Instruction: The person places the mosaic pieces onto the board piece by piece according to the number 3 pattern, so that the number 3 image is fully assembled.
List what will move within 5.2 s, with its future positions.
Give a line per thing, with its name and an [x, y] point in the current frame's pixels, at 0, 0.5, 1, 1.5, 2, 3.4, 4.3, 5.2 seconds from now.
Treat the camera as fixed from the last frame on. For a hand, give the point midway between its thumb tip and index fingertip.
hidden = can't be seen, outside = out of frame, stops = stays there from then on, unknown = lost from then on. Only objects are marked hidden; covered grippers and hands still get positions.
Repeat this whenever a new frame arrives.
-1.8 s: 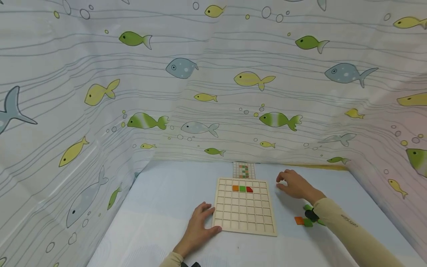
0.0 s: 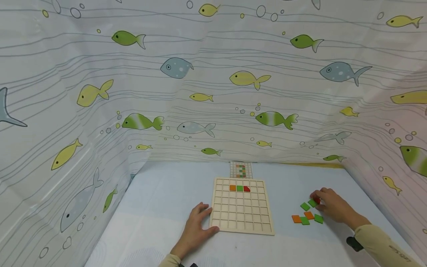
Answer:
green square mosaic tile: [312, 203] [312, 203] [311, 203] [311, 202] [308, 199] [273, 191] [254, 194] [249, 195]
right hand: [311, 206] [311, 207] [311, 207] [312, 206] [309, 201] [273, 193] [253, 196] [248, 197]

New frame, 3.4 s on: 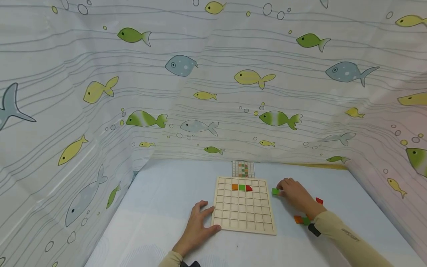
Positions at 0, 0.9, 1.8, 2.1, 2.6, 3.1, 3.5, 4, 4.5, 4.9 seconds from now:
green square mosaic tile: [276, 191] [256, 193] [251, 194] stops
right hand: [276, 193] [255, 195] [250, 196] stops

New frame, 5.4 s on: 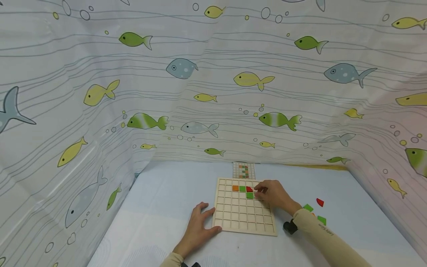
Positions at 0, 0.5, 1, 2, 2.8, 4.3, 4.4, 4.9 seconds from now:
orange square mosaic tile: [313, 216] [313, 216] [313, 216] [311, 216] [311, 216] [285, 206] [282, 206] [266, 202]
right hand: [252, 194] [274, 195] [301, 208] [310, 220] [310, 221] [284, 210] [281, 210] [265, 205]

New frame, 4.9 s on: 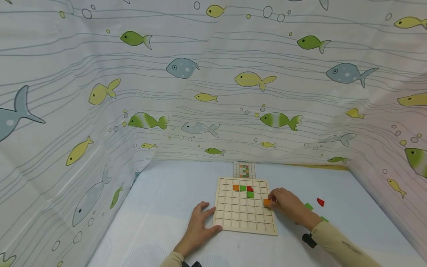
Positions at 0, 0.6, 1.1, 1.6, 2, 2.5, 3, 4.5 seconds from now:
orange square mosaic tile: [267, 202] [256, 201] [253, 201] stops
right hand: [266, 205] [254, 203] [251, 202] [248, 204] [248, 205] [248, 205] [249, 204] [249, 196]

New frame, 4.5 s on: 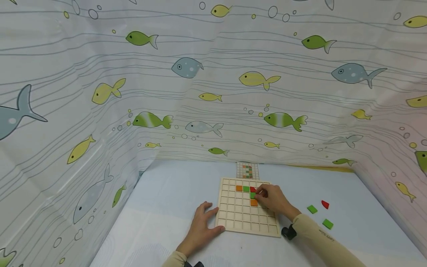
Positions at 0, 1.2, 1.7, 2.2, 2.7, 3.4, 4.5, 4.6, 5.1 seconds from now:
green square mosaic tile: [312, 209] [312, 209] [312, 209] [312, 209] [311, 209] [310, 207] [295, 203] [293, 202] [277, 198]
right hand: [252, 196] [282, 197] [314, 209] [313, 213] [311, 212] [311, 211] [296, 205] [293, 205] [277, 200]

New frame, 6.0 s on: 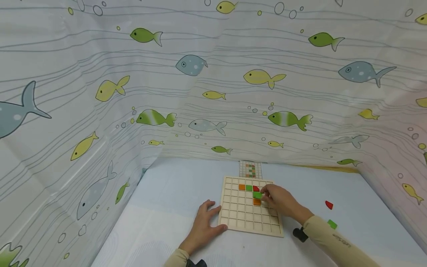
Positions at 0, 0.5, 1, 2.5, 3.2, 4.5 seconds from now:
green square mosaic tile: [259, 196] [250, 198] stops
right hand: [258, 198] [249, 200] [249, 203] [248, 202] [249, 202] [289, 202]

